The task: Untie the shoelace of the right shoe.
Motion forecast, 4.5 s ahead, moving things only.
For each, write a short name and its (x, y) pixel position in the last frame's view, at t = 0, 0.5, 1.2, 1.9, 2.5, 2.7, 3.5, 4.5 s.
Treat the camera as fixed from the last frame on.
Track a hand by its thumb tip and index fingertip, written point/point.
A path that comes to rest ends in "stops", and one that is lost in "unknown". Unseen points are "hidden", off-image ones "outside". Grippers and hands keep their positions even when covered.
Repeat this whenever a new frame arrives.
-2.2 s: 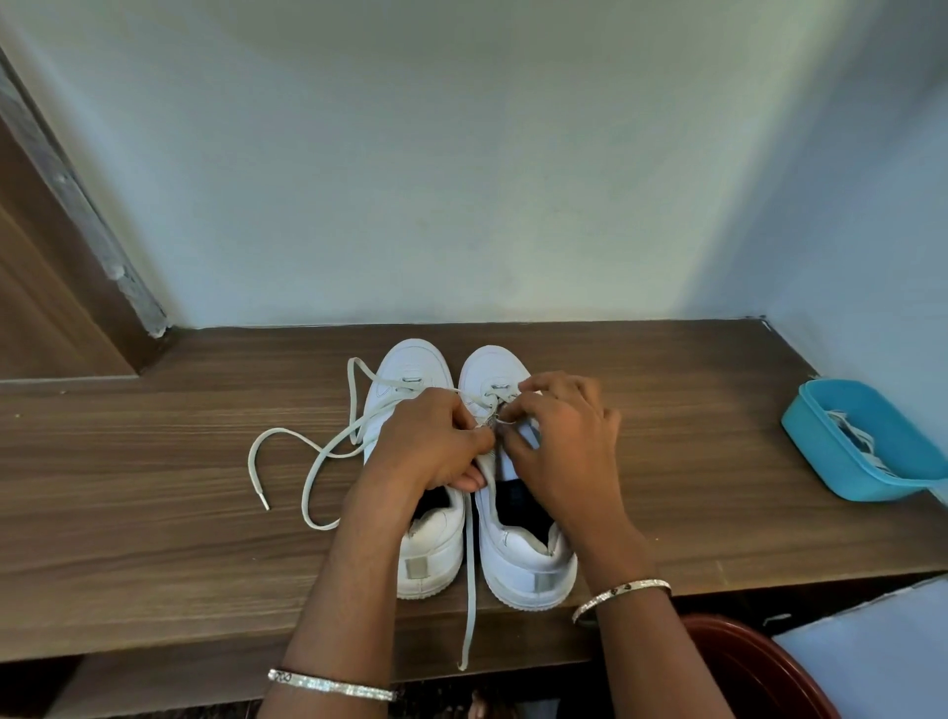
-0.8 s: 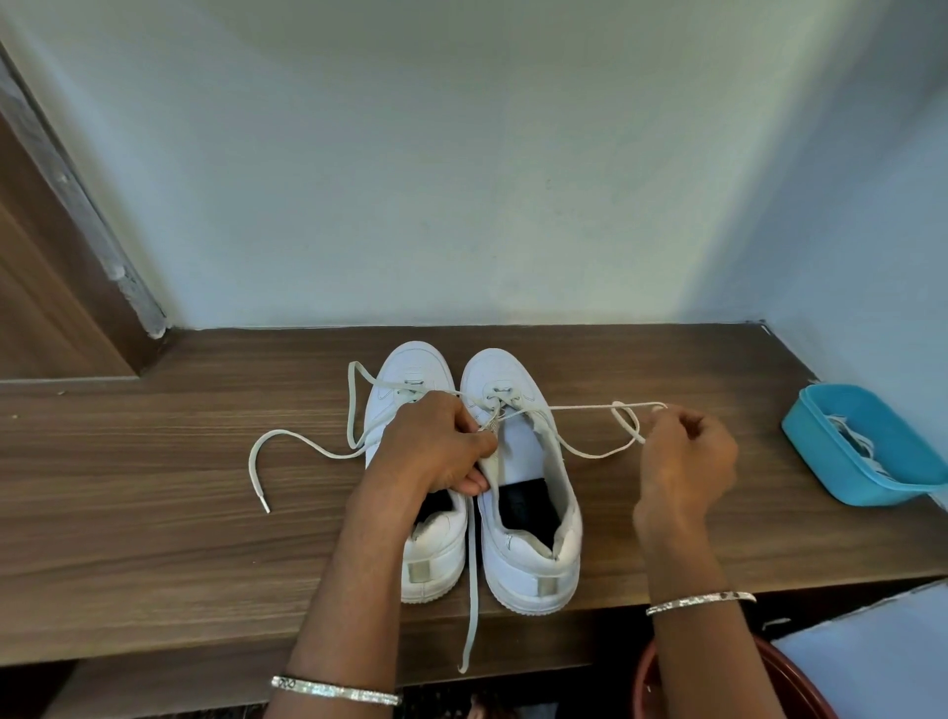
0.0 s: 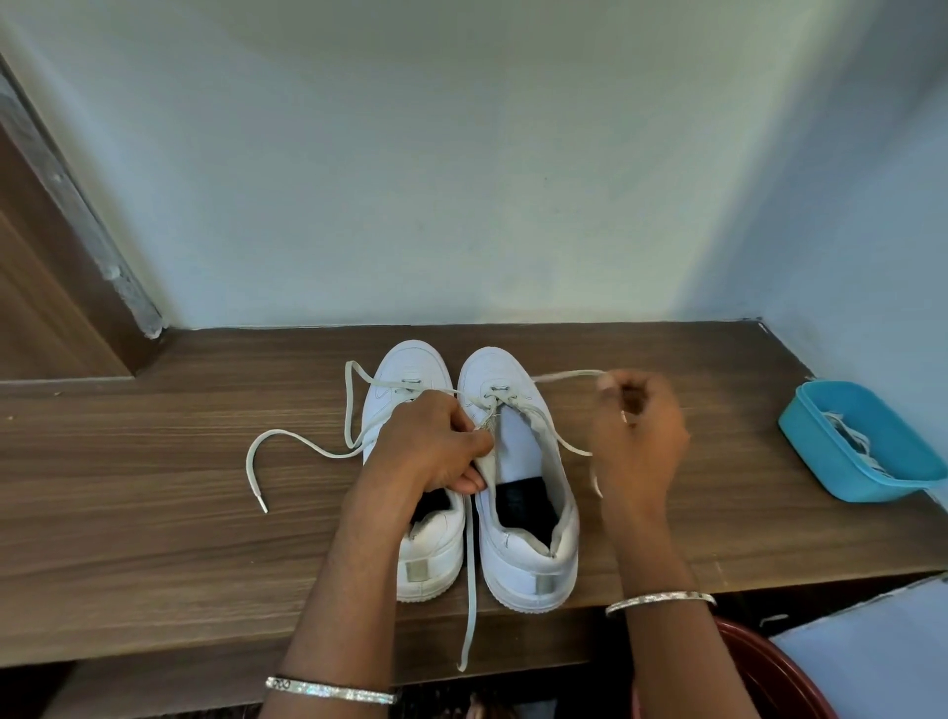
white sneaker: (517, 483) (519, 485) (535, 501) (534, 483) (529, 480) stops
white shoelace: (551, 400) (512, 399) (533, 408) (530, 395) (509, 388) (486, 392) (482, 398) (457, 384)
left hand: (480, 442)/(479, 448) (499, 397)/(481, 404) (512, 401)/(507, 394) (518, 392)/(509, 389) (474, 353)/(478, 368) (470, 339)/(470, 368) (452, 346)/(444, 357) (357, 361)/(363, 355)
right hand: (611, 379)/(608, 377) (527, 404)/(544, 397) (542, 417)/(542, 428) (569, 413)/(569, 430) (562, 410)/(562, 417) (559, 410)/(561, 414) (558, 413)/(559, 421) (554, 413)/(558, 422)

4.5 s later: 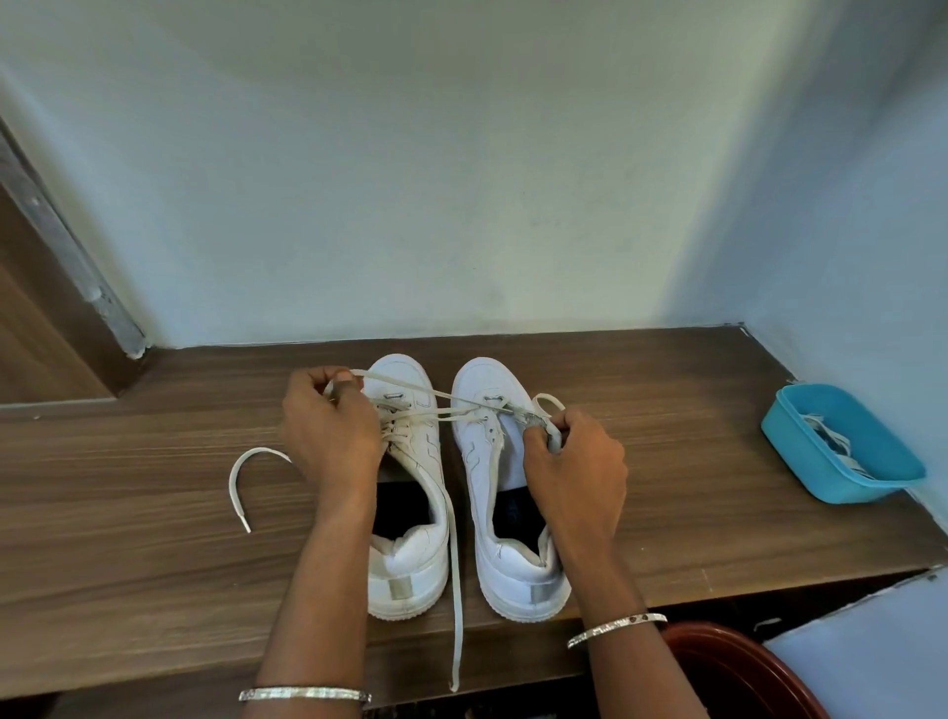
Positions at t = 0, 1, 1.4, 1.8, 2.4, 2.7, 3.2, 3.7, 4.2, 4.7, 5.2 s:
white shoelace: (441, 397) (458, 386) (469, 413) (480, 406) (463, 413) (485, 406) (480, 417) (498, 410) (480, 416) (497, 413) (487, 411)
left hand: (338, 377)/(345, 371) (392, 358)/(400, 350) (450, 351)/(457, 355) (468, 389)/(468, 397) (414, 364)/(394, 355) (515, 448)/(494, 437) (478, 443)/(464, 442) (473, 446)/(458, 445) stops
right hand: (537, 424)/(541, 433) (536, 425)/(539, 435) (536, 425)/(538, 436) (535, 426)/(538, 432) (532, 424)/(537, 428) (514, 427)/(507, 384) (492, 426)/(499, 415) (548, 398)/(543, 402) (495, 424)/(497, 422) (580, 386)/(588, 375) (497, 432)/(499, 395)

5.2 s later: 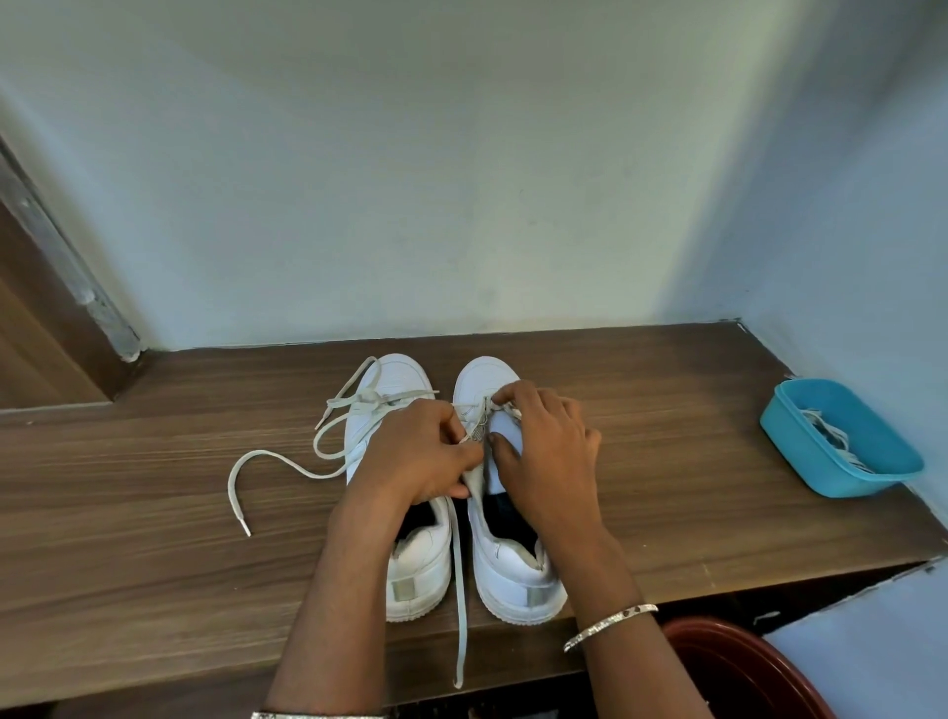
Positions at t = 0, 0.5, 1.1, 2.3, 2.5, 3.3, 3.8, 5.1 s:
white shoelace: (487, 411) (489, 408) (505, 410) (509, 407) (536, 408) (553, 425) (496, 405) (443, 412)
left hand: (472, 452)/(464, 450) (472, 450)/(464, 450) (468, 453)/(459, 450) (469, 454)/(463, 452) (470, 452)/(464, 450) (470, 454)/(464, 451) (457, 376)/(448, 392) (380, 340)/(398, 365)
right hand: (497, 431)/(499, 395) (486, 415)/(493, 376) (534, 391)/(536, 395) (556, 401)/(552, 396) (618, 412)/(615, 397) (579, 381)/(578, 378) (543, 397)/(552, 388) (524, 415)/(512, 410)

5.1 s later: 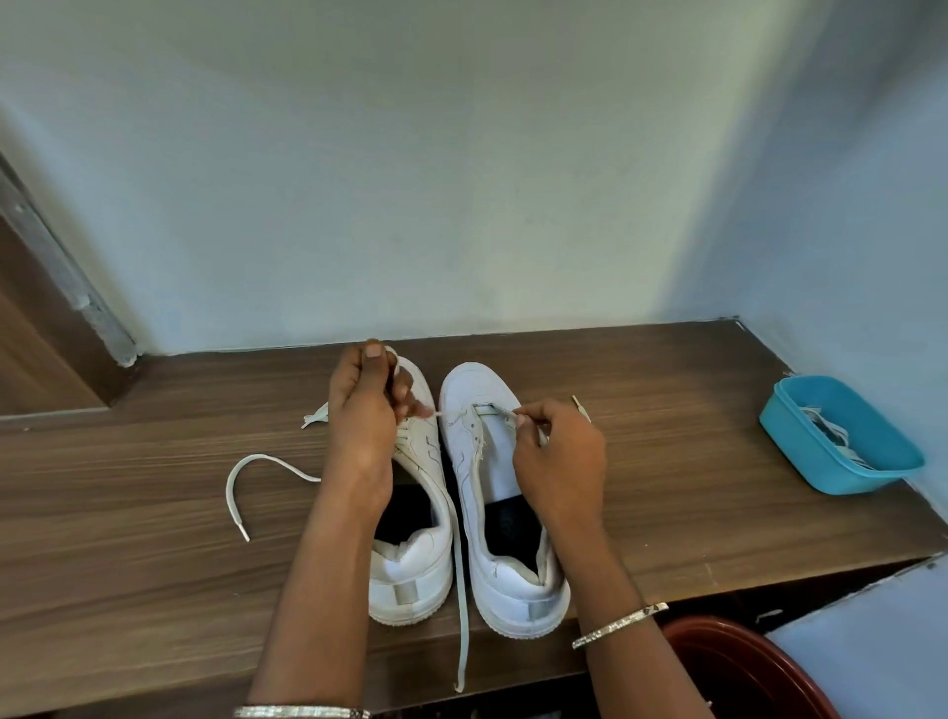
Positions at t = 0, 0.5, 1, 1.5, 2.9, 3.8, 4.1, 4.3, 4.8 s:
white sneaker: (504, 501) (505, 499) (505, 499) (504, 500) (504, 500) (515, 520) stops
white shoelace: (441, 414) (447, 398) (442, 414) (444, 417) (444, 381) (433, 412) (534, 376) (546, 371) (460, 377)
left hand: (377, 342)/(396, 367) (444, 379)/(438, 401) (406, 333)/(401, 380) (445, 399)/(431, 407) (422, 334)/(428, 389) (350, 309)/(351, 356) (555, 421)/(522, 423) (538, 375)/(497, 418) (438, 306)/(427, 369)
right hand: (524, 415)/(511, 411) (527, 414)/(517, 408) (528, 416)/(519, 410) (528, 416)/(518, 410) (529, 414)/(521, 406) (516, 371)/(497, 365) (593, 332)/(577, 306) (621, 340)/(603, 311) (478, 370)/(441, 387)

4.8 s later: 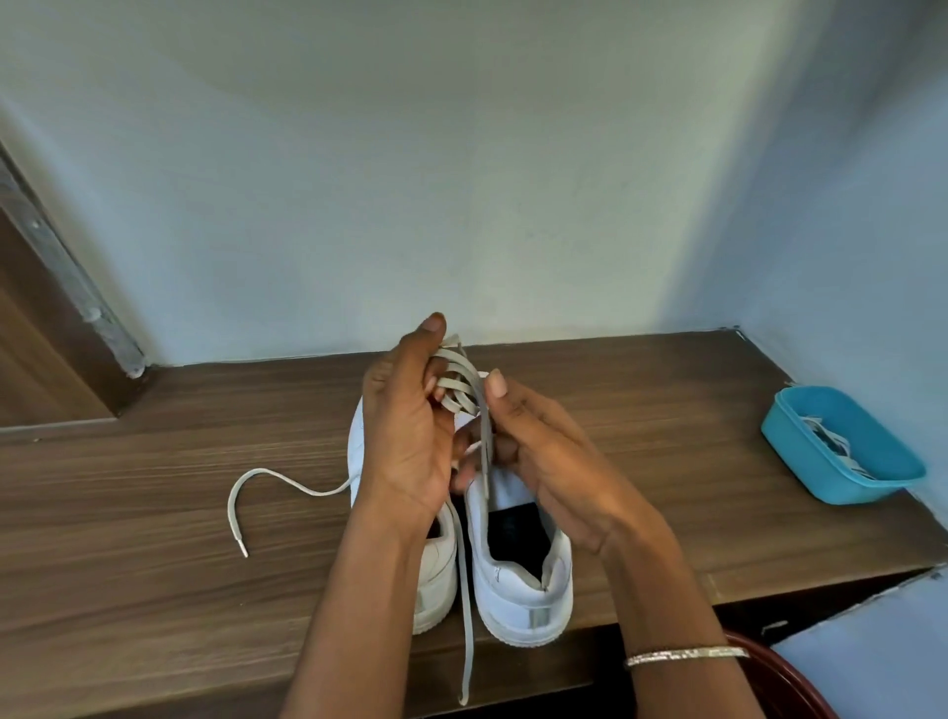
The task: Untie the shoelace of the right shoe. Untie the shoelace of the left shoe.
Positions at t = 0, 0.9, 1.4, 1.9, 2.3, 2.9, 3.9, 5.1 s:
white shoelace: (465, 388) (511, 368) (635, 452) (827, 709) outside hidden hidden hidden
white shoelace: (329, 491) (329, 491) (329, 491) (329, 491) (329, 491) (329, 491) (383, 447) (409, 440)
left hand: (444, 320)/(433, 382) (511, 384)/(520, 358) (630, 408)/(619, 335) (681, 467)/(708, 465) (676, 462)/(702, 459) (388, 396)/(411, 388) (392, 442)/(398, 440) (336, 411)/(320, 409)
right hand: (483, 383)/(447, 398) (506, 370)/(475, 371) (637, 420)/(609, 420) (844, 685)/(825, 681) (822, 664)/(809, 657) (533, 434)/(508, 430) (407, 447)/(413, 448) (502, 393)/(496, 379)

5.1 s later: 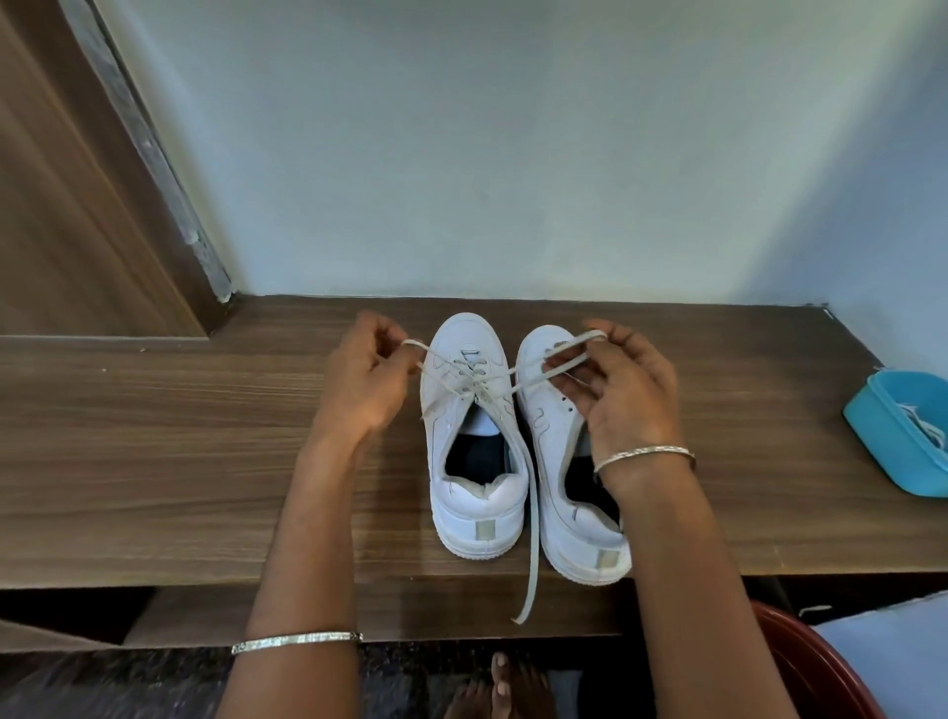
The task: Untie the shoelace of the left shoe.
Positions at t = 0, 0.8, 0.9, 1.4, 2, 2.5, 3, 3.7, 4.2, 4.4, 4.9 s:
white shoelace: (496, 378) (431, 395) (430, 396) (444, 410) (461, 396) (476, 391) (481, 386) (451, 380) (416, 386) (424, 395) (401, 382)
left hand: (420, 346)/(407, 342) (296, 390)/(273, 391) (287, 401)/(266, 405) (350, 415)/(338, 357) (414, 363)/(410, 349) (478, 409)/(479, 381) (481, 391)/(468, 386) (426, 315)/(428, 354) (341, 312)/(345, 347) (384, 355)/(390, 374) (295, 323)/(308, 339)
right hand: (588, 342)/(586, 327) (491, 405)/(479, 388) (490, 404)/(485, 387) (518, 389)/(491, 383) (517, 388)/(502, 382) (472, 414)/(488, 383) (497, 402)/(507, 395) stops

